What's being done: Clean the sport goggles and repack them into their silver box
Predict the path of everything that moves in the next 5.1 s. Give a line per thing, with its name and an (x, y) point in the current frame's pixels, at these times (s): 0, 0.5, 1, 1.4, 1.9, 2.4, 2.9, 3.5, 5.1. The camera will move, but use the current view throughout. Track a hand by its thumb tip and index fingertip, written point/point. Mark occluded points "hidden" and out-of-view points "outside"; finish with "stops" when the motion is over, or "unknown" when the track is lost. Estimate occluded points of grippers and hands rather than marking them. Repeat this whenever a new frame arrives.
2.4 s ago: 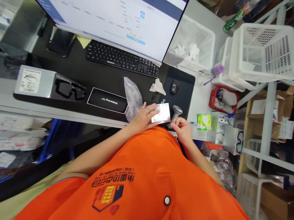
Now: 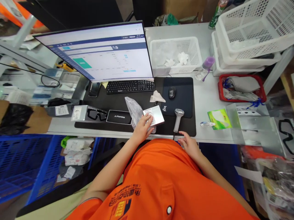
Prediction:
silver goggles box: (154, 116) (155, 116) (157, 115) (160, 115) (162, 115) (152, 122) (149, 130) (148, 130) (152, 125)
left hand: (153, 127)/(153, 117) (153, 127)/(151, 127) (153, 127)/(151, 118) (152, 127)/(150, 119) (152, 132)/(150, 119) (134, 140)/(130, 128) (136, 142)/(130, 126) (135, 140)/(134, 126) (129, 133)/(132, 125)
right hand: (182, 141)/(177, 134) (172, 138)/(166, 136) (155, 125)/(151, 124) (154, 124)/(152, 122) (158, 127)/(156, 126) (155, 127)/(147, 111) (145, 137)/(138, 123) (149, 126)/(153, 127) (162, 108)/(164, 110)

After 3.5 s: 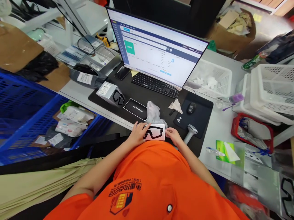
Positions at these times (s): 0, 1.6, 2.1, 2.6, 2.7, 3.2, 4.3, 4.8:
silver goggles box: (154, 132) (162, 129) (161, 129) (156, 131) stops
black goggles case: (136, 109) (136, 109) (136, 109) (139, 110) (142, 111) (137, 108) (113, 114) (114, 114)
left hand: (145, 137)/(150, 124) (142, 128)/(148, 122) (140, 132)/(143, 118) (133, 115)/(140, 102) (133, 116)/(136, 104) (135, 116)/(131, 103) (104, 111)/(114, 109) unknown
right hand: (164, 130)/(165, 132) (180, 118)/(180, 121) unknown

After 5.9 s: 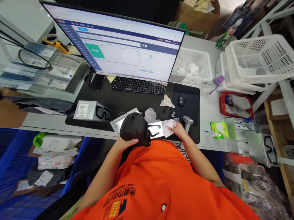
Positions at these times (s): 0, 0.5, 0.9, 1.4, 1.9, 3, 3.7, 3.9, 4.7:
black goggles case: (135, 129) (131, 132) (150, 123) (194, 119) (184, 127) (179, 126) (173, 128) stops
small white printed packet: (169, 128) (169, 126) (174, 124) hidden hidden hidden hidden hidden hidden
left hand: (136, 140)/(133, 128) (133, 141)/(128, 130) (153, 135)/(144, 118) (186, 132)/(187, 110) (148, 143)/(145, 126) (148, 138)/(144, 124) (148, 137)/(145, 124) (149, 137)/(145, 124) (147, 140)/(143, 125)
right hand: (168, 128)/(168, 125) (167, 122)/(167, 124) (184, 115)/(180, 113) (195, 123)/(204, 108) (189, 124)/(192, 113) (184, 127)/(191, 119) (178, 128)/(178, 131) (180, 125)/(179, 125) (181, 126)/(178, 121)

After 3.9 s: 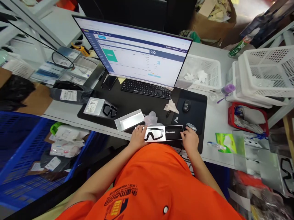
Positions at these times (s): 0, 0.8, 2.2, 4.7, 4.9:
silver goggles box: (154, 134) (153, 135) (224, 162) (137, 125) (139, 128)
yellow sticker sheet: (121, 80) (121, 80) (121, 80) (118, 82) (140, 94)
translucent plastic bag: (152, 119) (152, 119) (155, 124) (130, 110) (130, 110)
left hand: (149, 140)/(147, 126) (147, 142)/(145, 126) (156, 142)/(162, 131) (126, 77)/(124, 76) (129, 88)/(129, 88)
right hand: (181, 131)/(181, 131) (183, 133)/(180, 127) (204, 174)/(229, 174) (159, 140)/(170, 129) (172, 133)/(181, 127)

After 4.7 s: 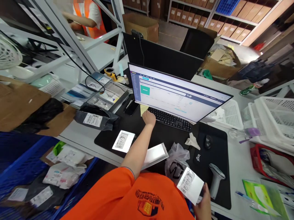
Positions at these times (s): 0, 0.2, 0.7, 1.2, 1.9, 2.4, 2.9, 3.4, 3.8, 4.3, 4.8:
silver goggles box: (191, 186) (198, 195) (198, 195) (198, 195) (198, 195) (198, 195) (198, 195) (198, 195) (198, 195) (195, 187) (194, 183)
yellow sticker sheet: (144, 110) (167, 128) (188, 167) (172, 169) (167, 160) (172, 165) (166, 164) (148, 145) (148, 147) stops
left hand: (156, 110)/(153, 108) (164, 125)/(163, 124) (179, 189)/(179, 177) (178, 168)/(177, 159) (170, 170)/(171, 158) (169, 177)/(170, 168) (165, 166)/(165, 159) (153, 149)/(150, 140) (152, 149)/(149, 140) (151, 149)/(149, 141) (149, 148)/(148, 142)
right hand: (191, 190)/(203, 177) (208, 185)/(217, 177) (199, 182)/(204, 179) (187, 193)/(186, 185) (178, 180)/(175, 174) (175, 181)/(174, 179) (181, 191)/(179, 191) (197, 188)/(193, 188) (196, 187)/(193, 187) (196, 184)/(202, 177) (179, 181)/(192, 168)

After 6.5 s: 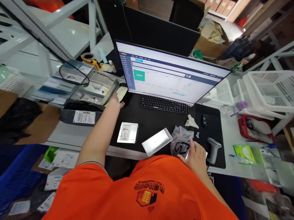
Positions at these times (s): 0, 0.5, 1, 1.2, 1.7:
silver goggles box: (191, 155) (197, 155) (196, 153) (191, 148) (214, 192)
left hand: (116, 91)/(119, 92) (175, 151)/(173, 131) (196, 165)/(208, 147) (192, 159)/(201, 141) (206, 188)/(210, 153)
right hand: (180, 152)/(192, 138) (200, 171)/(220, 155) (194, 184)/(203, 169) (196, 188)/(205, 174) outside/(255, 209)

